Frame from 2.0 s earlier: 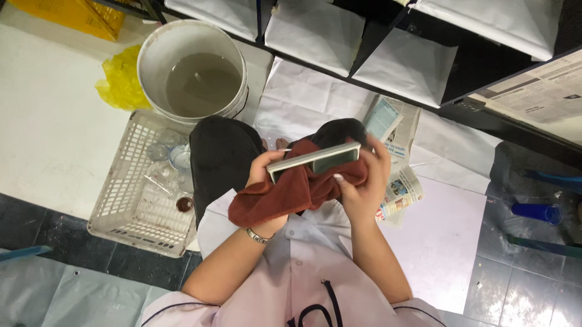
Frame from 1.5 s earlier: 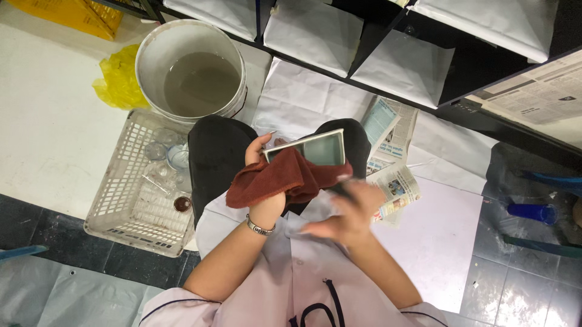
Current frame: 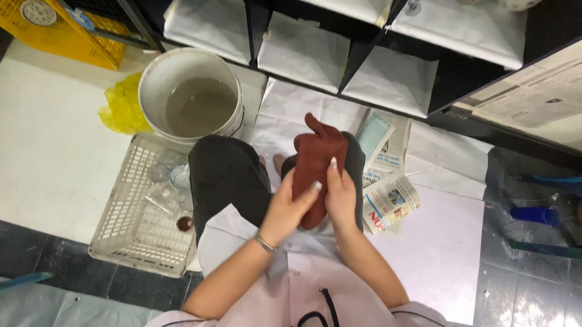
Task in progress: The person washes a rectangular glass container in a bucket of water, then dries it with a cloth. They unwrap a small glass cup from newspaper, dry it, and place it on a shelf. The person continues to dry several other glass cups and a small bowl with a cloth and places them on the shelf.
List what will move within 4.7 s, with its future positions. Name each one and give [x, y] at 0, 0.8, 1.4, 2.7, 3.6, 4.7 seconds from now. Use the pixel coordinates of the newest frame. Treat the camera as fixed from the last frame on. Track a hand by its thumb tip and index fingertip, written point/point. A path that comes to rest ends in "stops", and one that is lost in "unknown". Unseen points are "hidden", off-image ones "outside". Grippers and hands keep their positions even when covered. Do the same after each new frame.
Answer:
reddish-brown cloth: [316, 168] [304, 180] [312, 162] [326, 152] [344, 192] [344, 164]
rectangular green dish: hidden hidden hidden hidden [321, 178] [309, 176]
left hand: [308, 185]/[300, 162] [304, 196]/[308, 172] [307, 181]/[294, 174] [310, 198]/[298, 205] [331, 202]/[305, 166] [308, 194]/[298, 179]
right hand: [332, 168]/[321, 166] [321, 179]/[308, 175] [321, 165]/[317, 156] [326, 162]/[333, 152] [326, 171]/[323, 149] [331, 157]/[333, 145]

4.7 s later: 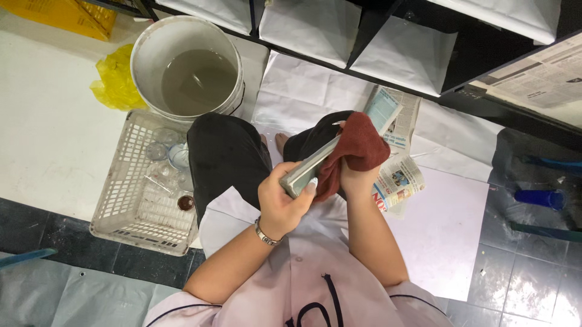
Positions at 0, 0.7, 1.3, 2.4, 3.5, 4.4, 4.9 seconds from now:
reddish-brown cloth: [353, 150] [362, 123] [352, 100] [285, 164] [275, 180] [231, 182] [158, 191]
rectangular green dish: [314, 163] [390, 87] hidden hidden [376, 42] stops
small clear stemmed glass: outside outside outside outside [372, 105] [157, 78] [287, 174]
left hand: [313, 183]/[302, 166] [247, 165]/[243, 153] [229, 182]/[219, 171] [278, 173]/[277, 159] [259, 185]/[269, 173] [244, 228]/[252, 202] [187, 197]/[186, 171]
right hand: [339, 142]/[341, 129] [391, 109]/[387, 109] [379, 57]/[387, 58] [401, 37]/[419, 20] [353, 103]/[429, 45] [157, 98]/[157, 69] [277, 179]/[282, 134]

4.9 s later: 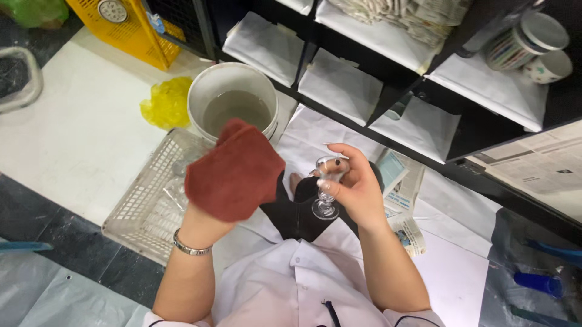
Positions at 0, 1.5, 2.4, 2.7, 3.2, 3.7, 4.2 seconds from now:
reddish-brown cloth: [234, 173] [287, 206] [310, 218] [313, 215] [308, 220] [311, 226] [297, 209]
small clear stemmed glass: [327, 185] [289, 176] [316, 205] [317, 196] [328, 205] [317, 195] [305, 185]
left hand: [252, 183]/[260, 161] [315, 200]/[309, 181] [331, 221]/[328, 201] [336, 215]/[333, 191] [337, 222]/[336, 201] [342, 230]/[343, 215] [315, 195]/[312, 179]
right hand: [323, 184]/[331, 152] [315, 252]/[320, 206] [371, 199]/[351, 192] [373, 204]/[357, 187] [348, 206]/[355, 194] [338, 215]/[339, 207] [337, 232]/[346, 219]

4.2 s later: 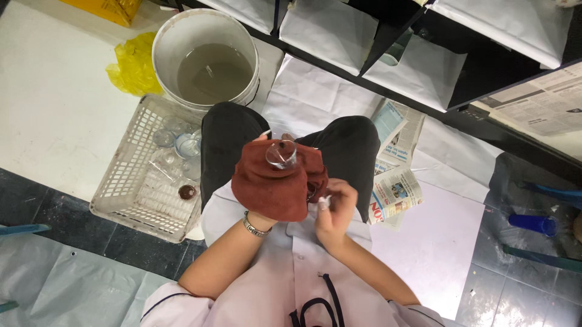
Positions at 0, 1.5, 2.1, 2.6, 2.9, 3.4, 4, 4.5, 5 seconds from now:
reddish-brown cloth: [276, 182] [335, 174] [357, 163] [336, 148] [282, 164] [285, 165] [294, 164] [277, 182] [272, 189]
small clear stemmed glass: [282, 155] [345, 175] [335, 183] [320, 166] [324, 166] [314, 170] [318, 182] [443, 43] outside
left hand: [294, 165]/[290, 147] [320, 213]/[319, 197] [324, 220]/[316, 209] [292, 164]/[301, 171] [296, 166]/[307, 176] [308, 184]/[310, 173] [298, 188]/[294, 188] [251, 172]/[261, 171] [255, 181]/[262, 182]
right hand: [324, 199]/[332, 185] [366, 163]/[364, 145] [360, 180]/[375, 164] [372, 156]/[376, 142] [340, 174]/[352, 158] [339, 159]/[342, 157] [316, 195]/[317, 172] [419, 54]/[446, 36] [442, 4]/outside

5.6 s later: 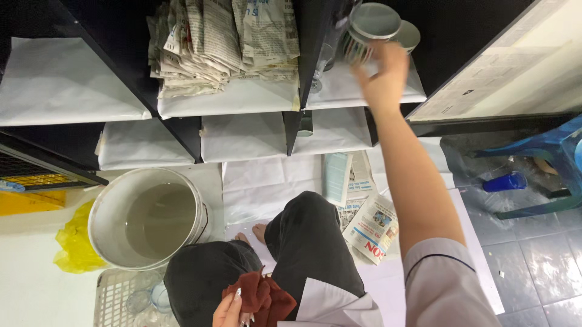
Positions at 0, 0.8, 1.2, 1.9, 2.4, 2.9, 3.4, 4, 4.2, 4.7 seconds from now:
reddish-brown cloth: [262, 300] [263, 300] [261, 301] [234, 302] [232, 317] outside [258, 316] [272, 307] [268, 322] [271, 308]
small white saucer: [375, 20] [382, 27] [413, 15] [277, 250] hidden hidden hidden hidden hidden hidden
left hand: [236, 294]/[245, 287] [246, 302]/[254, 294] [253, 312]/[253, 304] [201, 302]/[217, 296] outside/[272, 320] outside/[231, 320] [239, 318]/[235, 302] outside/[220, 303] outside/[241, 319] outside/[198, 326]
right hand: [359, 66]/[372, 50] [394, 32]/[390, 48] [420, 28]/[417, 30] [295, 245]/[291, 229] [272, 302]/[263, 293] [278, 301]/[267, 293] [279, 304]/[263, 282] [286, 286]/[282, 276] [284, 297]/[278, 282] [320, 270]/[310, 251]

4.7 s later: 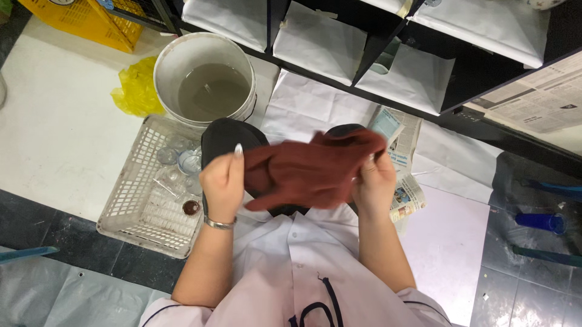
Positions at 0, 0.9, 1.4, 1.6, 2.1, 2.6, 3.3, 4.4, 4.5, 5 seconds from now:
reddish-brown cloth: [309, 171] [298, 166] [310, 177] [324, 164] [334, 171] [330, 179] [314, 178] [305, 180] [304, 185] [332, 183]
small white saucer: hidden [303, 184] [299, 182] hidden hidden hidden [301, 195] [293, 189] [303, 185] [338, 167]
left hand: [241, 155]/[243, 159] [293, 173]/[285, 149] [287, 168]/[279, 149] [306, 178]/[299, 153] [328, 177]/[320, 153] [323, 183]/[314, 185] [291, 159]/[287, 171] [275, 151]/[288, 166] [271, 148]/[284, 160] [294, 181]/[292, 152]
right hand: [365, 156]/[360, 142] [339, 166]/[354, 138] [304, 187]/[309, 165] [330, 172]/[335, 146] [338, 154]/[337, 148] [339, 163]/[339, 153] [322, 164]/[317, 156] [316, 169]/[310, 163] [317, 172]/[311, 166] [347, 166]/[352, 152]

